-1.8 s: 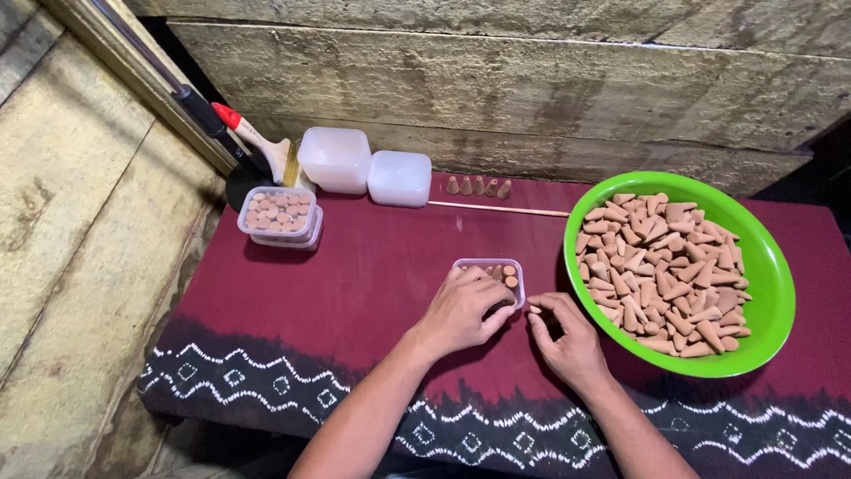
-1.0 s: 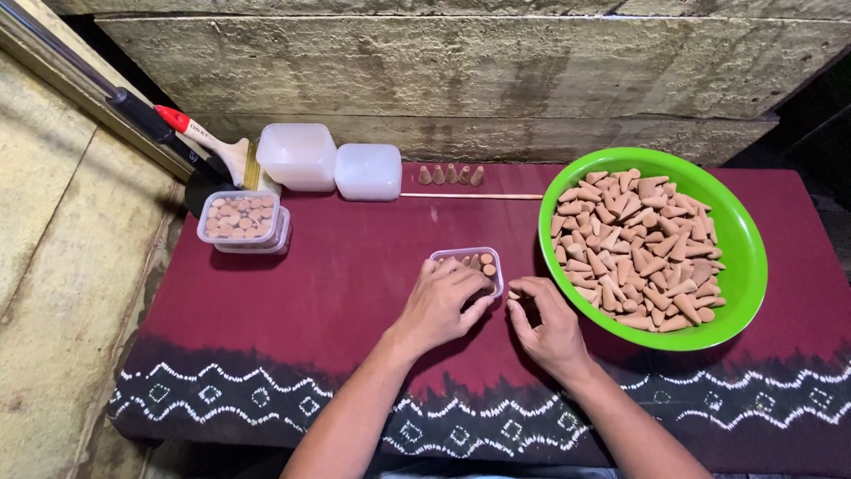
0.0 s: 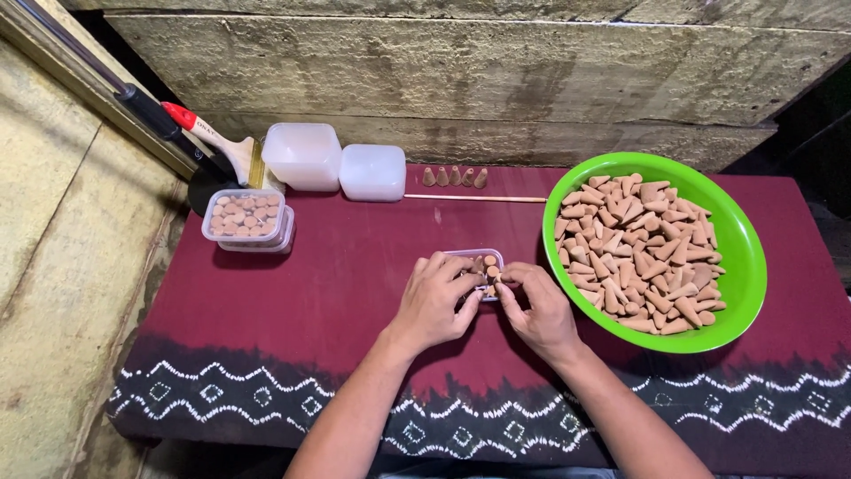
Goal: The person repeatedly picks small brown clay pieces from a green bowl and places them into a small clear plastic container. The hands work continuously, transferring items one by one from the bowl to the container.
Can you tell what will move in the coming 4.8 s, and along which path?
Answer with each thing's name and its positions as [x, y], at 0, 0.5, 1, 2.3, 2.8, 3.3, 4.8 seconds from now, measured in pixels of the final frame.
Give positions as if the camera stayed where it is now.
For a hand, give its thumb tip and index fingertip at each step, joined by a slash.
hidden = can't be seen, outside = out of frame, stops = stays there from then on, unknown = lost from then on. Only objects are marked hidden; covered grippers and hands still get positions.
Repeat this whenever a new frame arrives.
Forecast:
left hand: [479, 295]/[481, 284] [481, 299]/[482, 288] [481, 299]/[482, 287] [482, 299]/[485, 283] [482, 301]/[487, 280] [481, 302]/[483, 284] [470, 277]/[470, 274]
right hand: [497, 285]/[502, 279] [494, 284]/[498, 280] [497, 284]/[501, 281] [496, 283]/[497, 275] [498, 286]/[500, 276] [504, 283]/[500, 278] [513, 293]/[507, 270]

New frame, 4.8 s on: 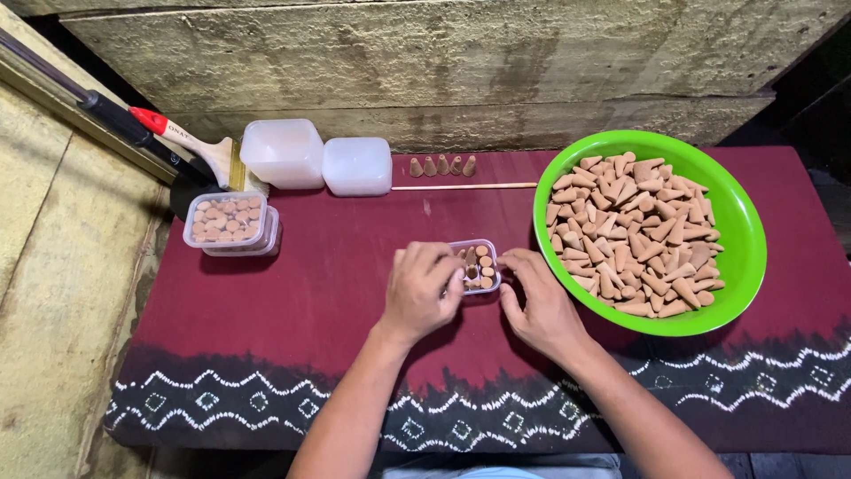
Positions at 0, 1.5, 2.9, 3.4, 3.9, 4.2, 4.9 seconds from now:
left hand: [459, 271]/[459, 268] [451, 263]/[465, 254] [597, 212]/[593, 171] [688, 306]/[671, 273] [638, 297]/[662, 258] [628, 226]/[659, 188] [690, 293]/[696, 242]
right hand: [505, 285]/[497, 262] [653, 269]/[653, 252] [735, 231]/[733, 205] [743, 232]/[744, 214] [735, 233]/[733, 213] [730, 232]/[729, 213] [726, 236]/[726, 214]

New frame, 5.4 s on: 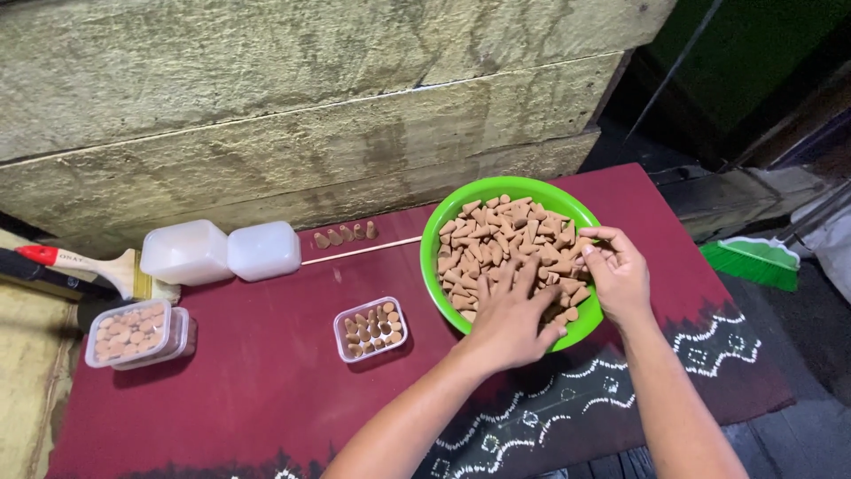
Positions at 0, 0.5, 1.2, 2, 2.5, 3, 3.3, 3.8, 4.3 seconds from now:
small brown clay cone: [580, 246] [574, 249] [573, 243] [569, 241] [536, 263] [524, 265] stops
small brown clay cone: hidden hidden hidden [475, 238] [509, 263] stops
left hand: [562, 331]/[556, 294] [522, 260]/[532, 237] [461, 238]/[465, 232] [474, 242]/[478, 223] [508, 264]/[509, 244] [510, 267]/[511, 248] [510, 267]/[513, 249] [515, 272]/[517, 255] [513, 275]/[517, 258]
right hand: [587, 245]/[583, 229] [582, 248]/[577, 232] [580, 244]/[576, 228] [575, 244]/[575, 230] [543, 263]/[539, 242] [533, 268]/[528, 253] [530, 269]/[526, 254] [527, 272]/[531, 257] [527, 270]/[530, 250]

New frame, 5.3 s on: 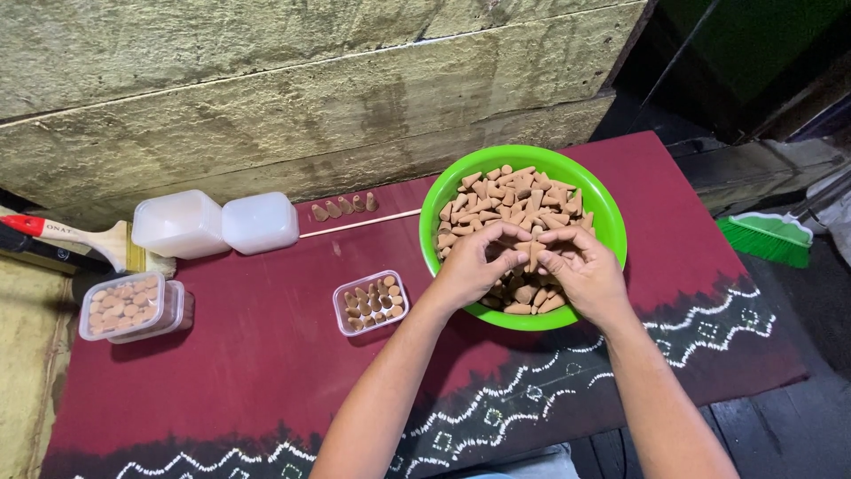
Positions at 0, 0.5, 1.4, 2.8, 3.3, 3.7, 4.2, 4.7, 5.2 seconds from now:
small brown clay cone: [536, 253] [536, 253] [542, 248] [561, 245] stops
small brown clay cone: [521, 250] [521, 250] [517, 243] [341, 299] [348, 297] stops
left hand: [526, 256]/[529, 235] [527, 257]/[528, 236] [522, 246]/[528, 227] [351, 306]/[349, 294] [355, 304]/[356, 292] [358, 307]/[355, 298] [355, 306]/[352, 302] [360, 307]/[357, 298] [333, 282]/[322, 306]
right hand: [541, 250]/[541, 234] [542, 252]/[542, 235] [547, 252]/[547, 230] [568, 247]/[562, 230] [567, 246]/[561, 229] [565, 248]/[560, 232] [568, 250]/[563, 233] [567, 252]/[562, 232] [566, 246]/[571, 238]

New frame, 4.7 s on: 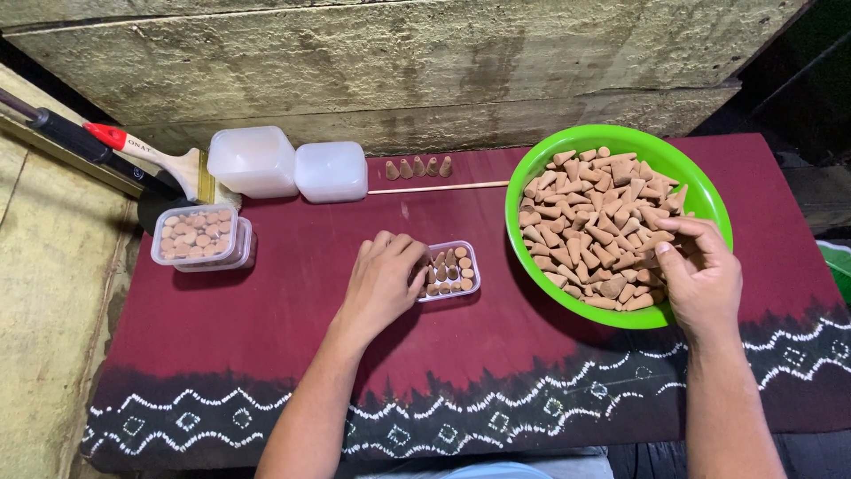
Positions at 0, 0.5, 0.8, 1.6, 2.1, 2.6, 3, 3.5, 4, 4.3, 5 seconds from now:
small brown clay cone: [658, 241] [658, 241] [633, 242] [612, 251] [552, 204] [540, 207] [551, 209] [598, 233] [605, 235] stops
small brown clay cone: hidden hidden hidden hidden hidden hidden [584, 217] [621, 239] stops
left hand: [425, 270]/[424, 260] [405, 241]/[389, 263] [372, 232]/[382, 223] [593, 263]/[600, 237] [548, 213]/[558, 183] [537, 214]/[541, 192] [549, 213]/[554, 191] [595, 225]/[607, 205] [608, 234]/[617, 214] stops
right hand: [662, 246]/[661, 223] [659, 240]/[666, 232] [637, 255]/[642, 234] [623, 257]/[623, 237] [629, 232]/[618, 217] [564, 195]/[558, 192] [608, 212]/[591, 199] [642, 234]/[642, 218] [623, 245]/[628, 217] [618, 251]/[625, 219] [618, 252]/[624, 222]

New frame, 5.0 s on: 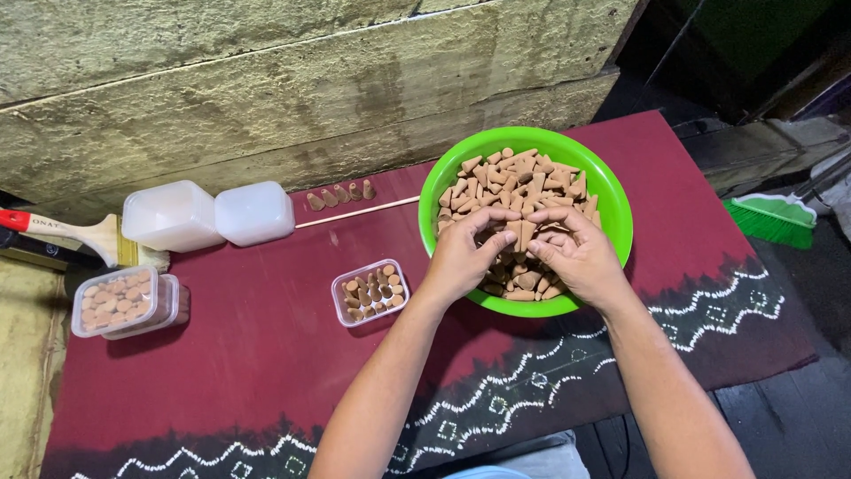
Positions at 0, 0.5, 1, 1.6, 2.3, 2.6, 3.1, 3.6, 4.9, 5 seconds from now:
small brown clay cone: [513, 233] [485, 213] [493, 217] [493, 219] [513, 234] stops
small brown clay cone: hidden hidden [575, 180] [576, 182] [530, 235] stops
left hand: [515, 232]/[520, 211] [486, 218]/[484, 197] [495, 223]/[494, 206] [496, 223]/[494, 205] [510, 231]/[518, 213] [509, 232]/[517, 214] [511, 235]/[519, 217] [512, 235]/[520, 217] [522, 245]/[514, 225] [521, 244]/[515, 224]
right hand: [531, 245]/[531, 215] [547, 229]/[555, 188] [577, 187]/[581, 178] [579, 193]/[582, 177] [535, 232]/[537, 216] [534, 235]/[532, 219] [533, 233]/[530, 219] [535, 237]/[532, 219] [531, 242]/[536, 227] [534, 238]/[537, 225]

